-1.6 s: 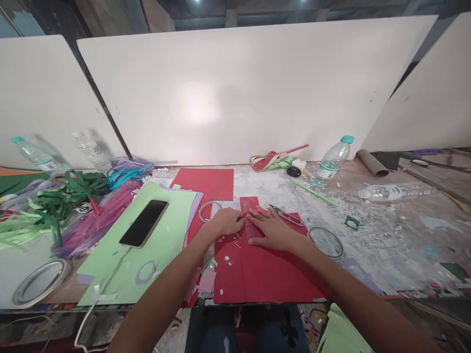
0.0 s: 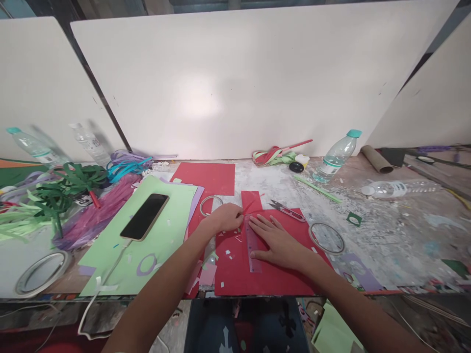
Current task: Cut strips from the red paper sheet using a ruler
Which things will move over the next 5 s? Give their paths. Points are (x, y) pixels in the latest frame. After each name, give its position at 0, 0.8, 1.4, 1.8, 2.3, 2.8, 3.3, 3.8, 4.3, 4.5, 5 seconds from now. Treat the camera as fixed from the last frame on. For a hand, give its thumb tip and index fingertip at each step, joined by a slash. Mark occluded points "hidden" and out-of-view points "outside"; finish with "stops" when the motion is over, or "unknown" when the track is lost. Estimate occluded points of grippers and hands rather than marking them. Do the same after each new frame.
clear purple plastic ruler: (253, 245) (253, 245) (253, 245) (253, 245) (253, 245) (253, 245) (253, 245) (253, 245) (253, 245) (253, 245) (255, 259)
narrow red paper strip: hidden hidden hidden hidden hidden hidden (276, 245) (279, 268) (275, 273) (271, 278) (269, 279)
left hand: (239, 216)/(237, 223) (243, 218)/(238, 224) (243, 218)/(238, 226) (245, 220)/(239, 227) (251, 228)/(239, 233) (250, 231)/(245, 238) (245, 239)/(239, 244) (249, 243)/(243, 249) (249, 250)/(243, 256) stops
right hand: (251, 256)/(247, 221) (251, 255)/(246, 221) (252, 255)/(247, 221) (251, 254)/(247, 222) (252, 256)/(246, 223) (251, 256)/(246, 226) (252, 256)/(247, 223) (252, 256)/(247, 224) (252, 253)/(247, 223) (254, 256)/(247, 224) (253, 279)/(249, 235)

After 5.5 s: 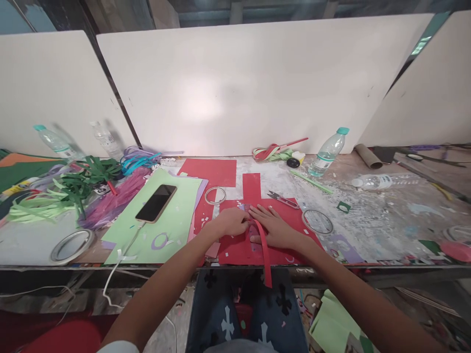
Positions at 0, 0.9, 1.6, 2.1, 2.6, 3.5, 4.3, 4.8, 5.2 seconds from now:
clear purple plastic ruler: (255, 232) (254, 233) (254, 233) (254, 233) (254, 233) (254, 233) (254, 233) (256, 223) (254, 225)
left hand: (248, 222)/(243, 228) (247, 214)/(242, 220) (247, 214)/(242, 220) (251, 217)/(247, 223) (250, 226)/(245, 230) (249, 220)/(244, 228) (239, 333)/(241, 282) (260, 244)/(265, 222) (259, 243)/(260, 225)

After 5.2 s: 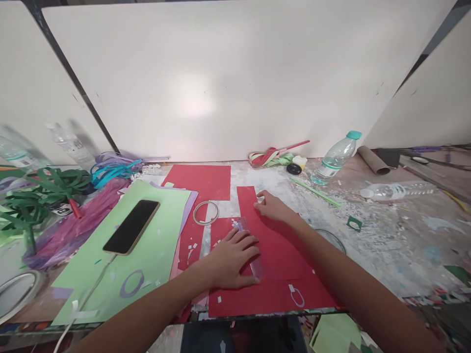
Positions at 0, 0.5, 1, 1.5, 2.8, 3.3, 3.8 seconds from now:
red paper sheet with a narrow tab: (272, 248) (266, 249) (268, 251) (268, 252) (282, 281) stops
clear purple plastic ruler: (252, 252) (244, 234) (243, 227) (247, 241) (252, 270) stops
smartphone with white charging cable: (132, 227) (132, 227) (132, 227) (132, 227) (229, 196) (238, 205) (235, 209)
left hand: (260, 285)/(260, 256) (252, 270)/(257, 268) (252, 266)/(255, 249) (251, 255)/(261, 253) (240, 193)/(214, 170) (221, 197)/(246, 204) unknown
right hand: (257, 206)/(257, 198) (268, 246)/(271, 232) (269, 244)/(273, 238) (270, 237)/(270, 235) (230, 231)/(226, 204) (248, 209)/(234, 208) (241, 232)/(235, 212)

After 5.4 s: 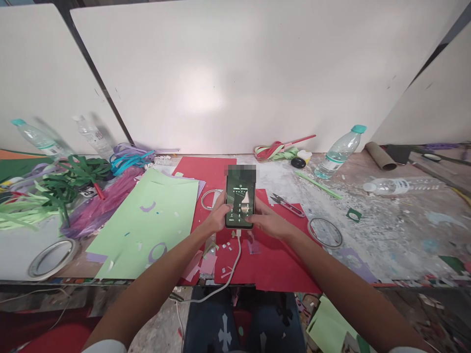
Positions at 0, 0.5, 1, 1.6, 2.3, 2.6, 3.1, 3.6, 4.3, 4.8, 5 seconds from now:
smartphone with white charging cable: (241, 198) (241, 198) (240, 198) (230, 209) stops
right hand: (244, 220)/(238, 200) (241, 222)/(238, 199) (240, 223)/(237, 198) (235, 232)/(230, 211) (240, 231)/(230, 210) (237, 227)/(231, 210) (235, 219)/(230, 209) (240, 229)/(230, 210) (239, 230)/(230, 212) (236, 226)/(230, 212) (236, 225)/(230, 212)

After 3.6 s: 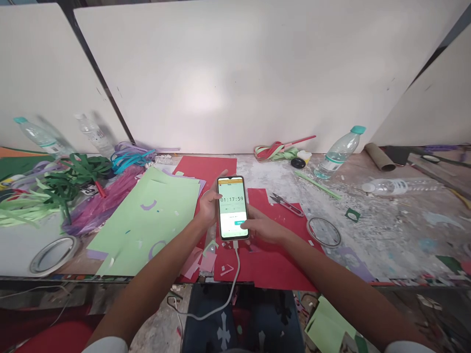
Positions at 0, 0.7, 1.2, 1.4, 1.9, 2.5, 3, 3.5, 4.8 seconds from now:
clear purple plastic ruler: (252, 245) (252, 245) (252, 245) (252, 245) (252, 245) (252, 245) (252, 245) (252, 238) (252, 232)
smartphone with white charging cable: (233, 208) (232, 208) (232, 208) (233, 208) (234, 208) (224, 207) (154, 209) hidden (181, 223)
left hand: (222, 196)/(229, 171) (223, 196)/(229, 172) (224, 193)/(228, 173) (225, 193)/(229, 173) (223, 190)/(230, 172) (218, 183)/(238, 187) (157, 191)/(164, 195) unknown
right hand: (240, 228)/(230, 209) (239, 228)/(230, 210) (236, 224)/(230, 211) (235, 223)/(230, 211) (241, 207)/(229, 211) (241, 214)/(230, 214) (264, 237)/(262, 227) (247, 243)/(254, 224) (276, 214)/(271, 213)

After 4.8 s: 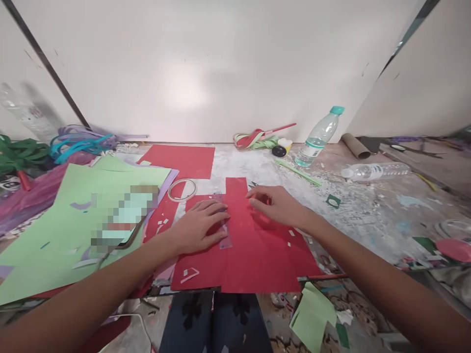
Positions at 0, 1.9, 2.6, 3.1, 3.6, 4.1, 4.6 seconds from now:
red paper sheet with a narrow tab: (258, 247) (258, 247) (251, 254) (247, 251) (243, 257) stops
clear purple plastic ruler: (222, 224) (223, 223) (220, 202) (219, 203) (218, 205) (219, 216) (221, 214)
left hand: (226, 233)/(232, 219) (151, 193)/(144, 172) (223, 227)/(232, 228) (220, 232)/(227, 233) (223, 228)/(230, 227) (222, 235)/(230, 214) (219, 228)/(233, 230)
right hand: (252, 201)/(247, 202) (242, 213)/(236, 196) (263, 245)/(275, 240) (264, 245)/(270, 243) (260, 245)/(265, 244) (260, 244)/(264, 243) (242, 219)/(254, 229)

